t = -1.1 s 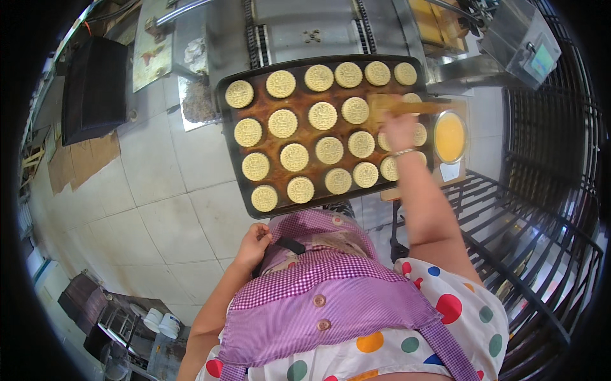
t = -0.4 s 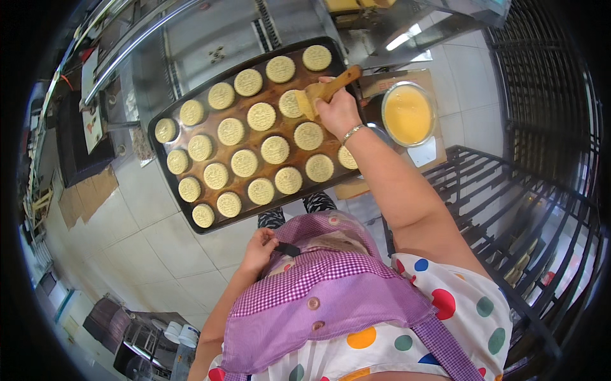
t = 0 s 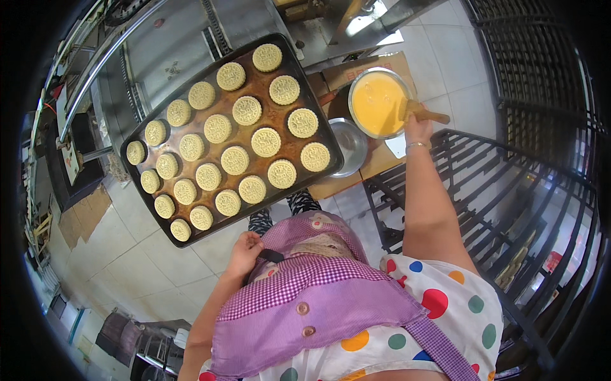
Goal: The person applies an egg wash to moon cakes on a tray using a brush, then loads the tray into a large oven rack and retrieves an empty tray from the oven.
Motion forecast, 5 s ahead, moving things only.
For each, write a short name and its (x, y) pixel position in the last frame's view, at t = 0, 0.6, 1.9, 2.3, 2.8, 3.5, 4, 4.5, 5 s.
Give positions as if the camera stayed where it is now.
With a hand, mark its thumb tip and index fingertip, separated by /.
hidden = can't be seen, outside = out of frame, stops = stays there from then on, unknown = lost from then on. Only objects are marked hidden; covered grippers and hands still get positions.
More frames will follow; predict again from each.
wooden pastry brush: (416, 113) (395, 124) (202, 180) (299, 130) (232, 207) (358, 147) (355, 142) (176, 230) (124, 163)
left hand: (261, 245)/(258, 237) (257, 246)/(254, 238) (213, 273)/(208, 266) (213, 276)/(207, 268) (213, 272)/(207, 265) (217, 266)/(211, 257) (222, 264)/(216, 254) (206, 270)/(200, 264) (206, 276)/(200, 271)
right hand: (412, 111)/(419, 103) (386, 123)/(394, 112) (195, 189)/(197, 167) (279, 135)/(290, 128) (227, 212)/(229, 194) (339, 152)/(347, 140) (340, 149)/(346, 136) (181, 244)/(182, 234) (130, 176)/(133, 165)

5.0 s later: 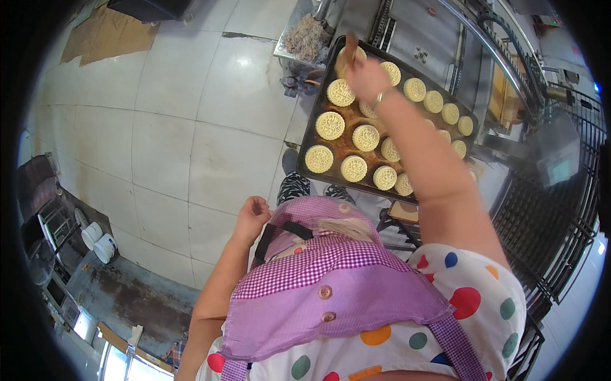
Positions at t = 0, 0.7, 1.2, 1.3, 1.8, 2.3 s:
wooden pastry brush: (348, 53) (416, 71) (466, 133) (465, 140) (476, 135) (455, 214)
left hand: (271, 214)/(265, 204) (294, 210)/(290, 199) (326, 214)/(323, 201) (332, 214)/(330, 202) (352, 216)/(350, 205) (331, 215)/(330, 203)
right hand: (343, 68)/(349, 64) (407, 81)/(410, 87) (456, 136)/(456, 145) (459, 146)/(458, 147) (471, 139)/(470, 138) (447, 209)/(451, 202)

